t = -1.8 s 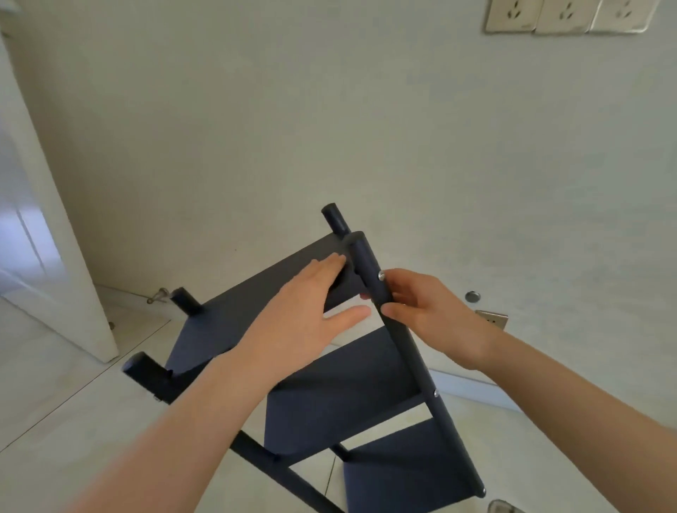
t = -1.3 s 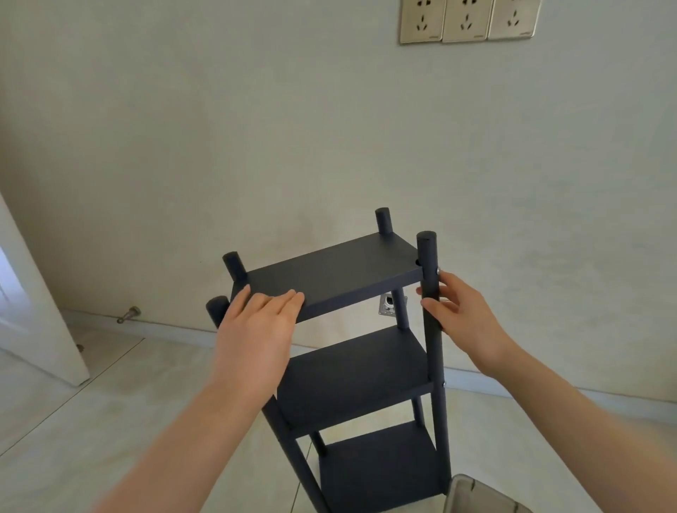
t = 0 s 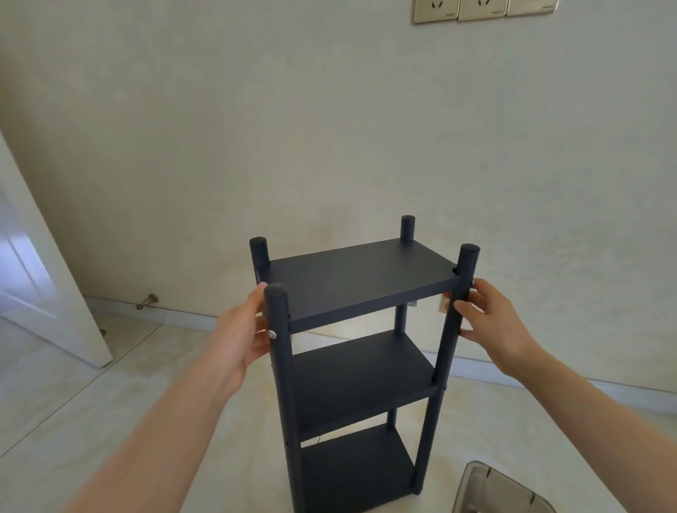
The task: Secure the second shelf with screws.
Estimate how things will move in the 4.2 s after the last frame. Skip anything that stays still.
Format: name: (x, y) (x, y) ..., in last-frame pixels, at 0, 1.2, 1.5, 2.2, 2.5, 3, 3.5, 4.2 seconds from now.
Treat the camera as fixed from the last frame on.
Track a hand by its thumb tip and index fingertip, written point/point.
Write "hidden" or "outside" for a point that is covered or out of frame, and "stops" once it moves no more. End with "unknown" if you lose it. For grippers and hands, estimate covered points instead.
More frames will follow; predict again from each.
black three-tier shelf rack: (358, 376) (351, 386) (354, 390) (373, 406) (362, 415) (366, 413) (395, 412) (377, 400)
left hand: (267, 283)/(278, 299) (251, 287)/(256, 279) (274, 362)/(297, 369) (363, 424)/(368, 403) (342, 464)/(338, 456) (373, 461)/(379, 468) (407, 474)/(410, 480) (405, 473)/(406, 481)
right hand: (461, 303)/(451, 289) (433, 317)/(451, 266) (421, 341)/(434, 313) (391, 325)/(382, 317) (401, 349)/(388, 335) (392, 397)/(403, 369) (453, 399)/(460, 368) outside

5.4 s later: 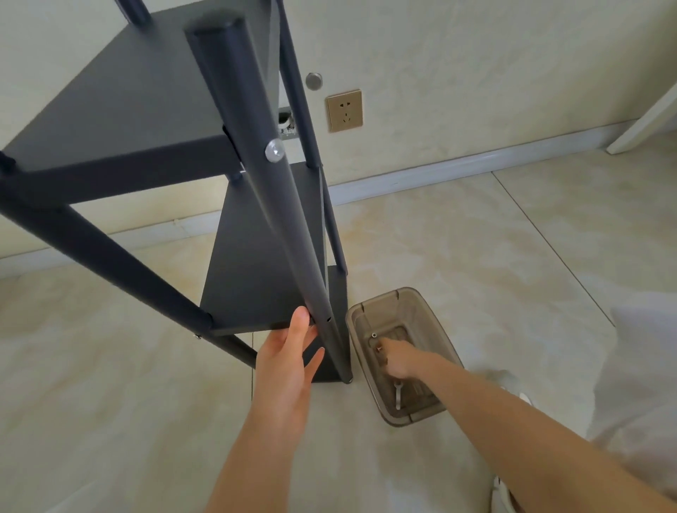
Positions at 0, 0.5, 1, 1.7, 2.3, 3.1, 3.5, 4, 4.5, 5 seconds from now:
silver screw: hidden hidden hidden (344, 330) (336, 328) stops
right hand: (387, 364)/(377, 345) (386, 363)/(379, 346) (386, 356)/(388, 353) (344, 339)/(348, 328) (348, 333)/(345, 328) (334, 327)/(335, 321) stops

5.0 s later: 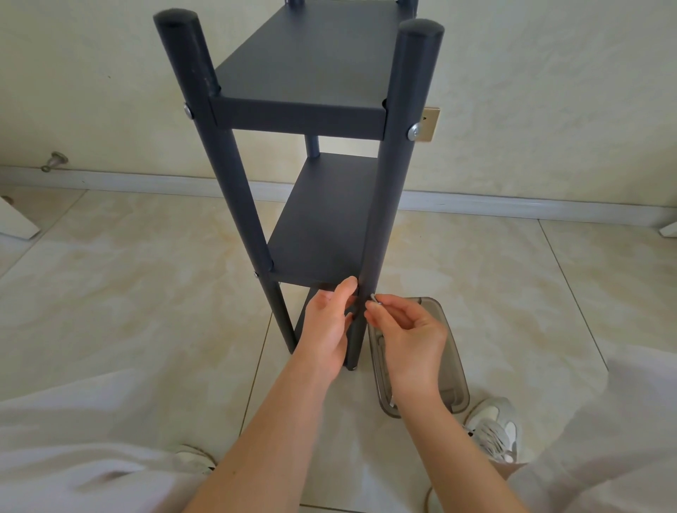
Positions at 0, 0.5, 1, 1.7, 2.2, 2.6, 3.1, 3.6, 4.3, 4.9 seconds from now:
black three-tier shelf rack: (323, 217) (326, 216) (329, 214) (329, 215) (340, 206) (348, 208) (351, 209) (350, 208) stops
translucent gray plastic bin: (420, 358) (420, 358) (420, 358) (420, 358) (420, 358) (420, 358) (415, 358) (418, 357) (442, 349) (436, 349)
small silver nut: (386, 334) (386, 334) (386, 334) (386, 334) (386, 334) (386, 334) hidden hidden (436, 325) (418, 301)
left hand: (351, 276)/(354, 286) (353, 277)/(359, 282) (355, 274)/(370, 282) (354, 274)/(356, 290) (379, 291)/(367, 261) (369, 289)/(360, 271) (364, 290)/(360, 269) (362, 290)/(359, 269) (365, 291)/(361, 269) (369, 295)/(358, 270)
right hand: (373, 304)/(376, 296) (376, 302)/(377, 292) (378, 296)/(381, 290) (383, 287)/(386, 280) (379, 286)/(381, 280) (395, 343)/(393, 338) (385, 340)/(381, 334) (409, 339)/(407, 339) (435, 327)/(437, 328) (416, 304)/(419, 299)

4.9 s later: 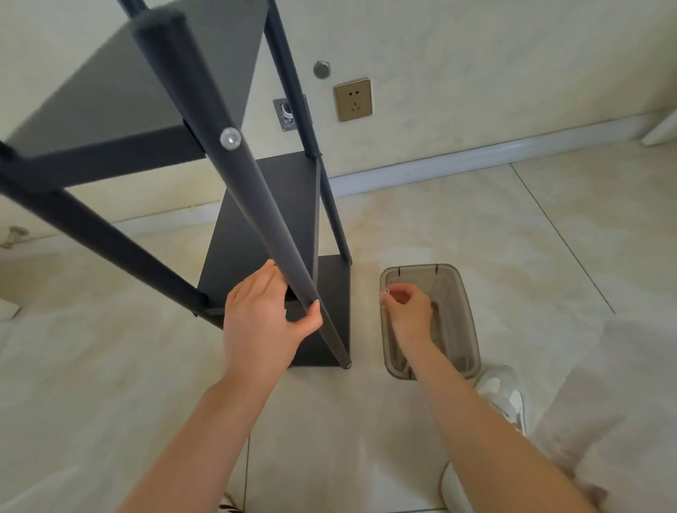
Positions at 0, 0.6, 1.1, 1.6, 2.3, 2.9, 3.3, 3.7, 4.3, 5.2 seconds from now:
black three-tier shelf rack: (264, 222) (232, 226) (156, 233) (147, 292) (166, 320) (167, 323) stops
silver screw: (317, 301) hidden hidden (178, 330) (193, 366) (188, 371) (184, 375) (191, 381) stops
small silver nut: (386, 290) hidden hidden hidden hidden hidden (223, 342) (219, 348) (206, 361) (205, 373)
left hand: (315, 306)/(295, 283) (295, 297)/(282, 266) (186, 283)/(171, 251) (178, 329)/(158, 312) (193, 370)/(180, 353) (186, 371)/(189, 370) (182, 376)/(167, 381) (193, 378)/(188, 339) (195, 383)/(188, 343) (195, 384)/(188, 344)
right hand: (385, 293)/(388, 286) (298, 274)/(294, 284) (220, 303)/(227, 285) (216, 291)/(219, 304) (214, 322)/(219, 332) (222, 333)/(219, 339) (220, 343)/(220, 346) (219, 350)/(213, 354) (205, 359)/(197, 362) (199, 369)/(195, 375)

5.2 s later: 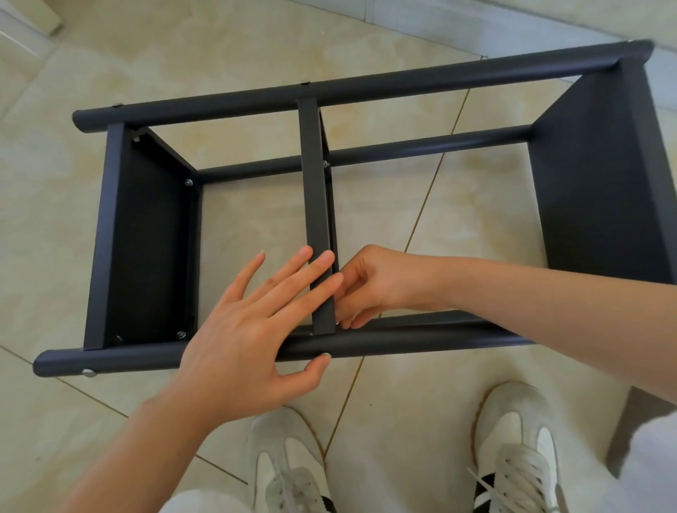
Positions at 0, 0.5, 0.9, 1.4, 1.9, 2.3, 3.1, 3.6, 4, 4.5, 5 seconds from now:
right hand: (331, 312)/(321, 317) (325, 316)/(325, 327) (334, 321)/(327, 327) (330, 321)/(327, 329) (328, 322)/(321, 328) (330, 322)/(325, 329) (332, 322)/(328, 330) (328, 321)/(321, 325) (332, 320)/(325, 326) (330, 321)/(322, 330) (331, 324)/(322, 330)

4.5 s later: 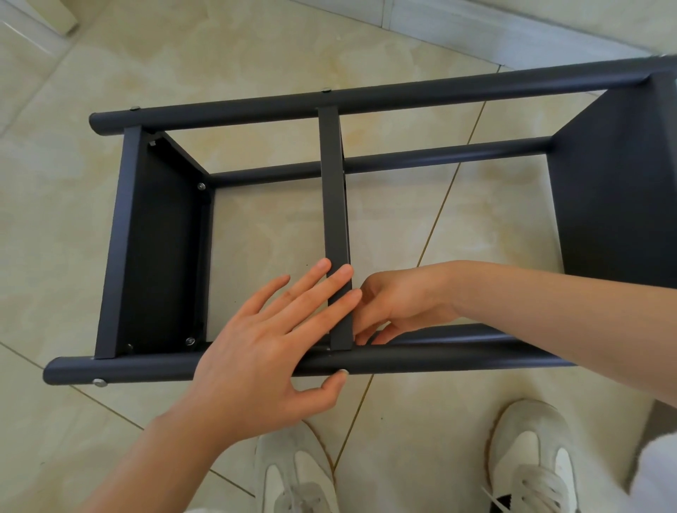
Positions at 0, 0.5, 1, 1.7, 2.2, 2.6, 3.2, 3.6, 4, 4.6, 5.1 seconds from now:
black three-tier shelf rack: (335, 226) (336, 227) (335, 230) (336, 236) (335, 241) (292, 223) hidden hidden hidden hidden hidden
left hand: (347, 369)/(356, 285) (347, 370)/(356, 285) (324, 367)/(337, 337) (247, 334)/(266, 322) (232, 312)/(238, 325) (128, 222)/(146, 245) unknown
right hand: (345, 334)/(336, 342) (346, 336)/(337, 342) (357, 337)/(344, 343) (371, 364)/(347, 346) (377, 354)/(350, 330) (343, 297)/(322, 288) unknown

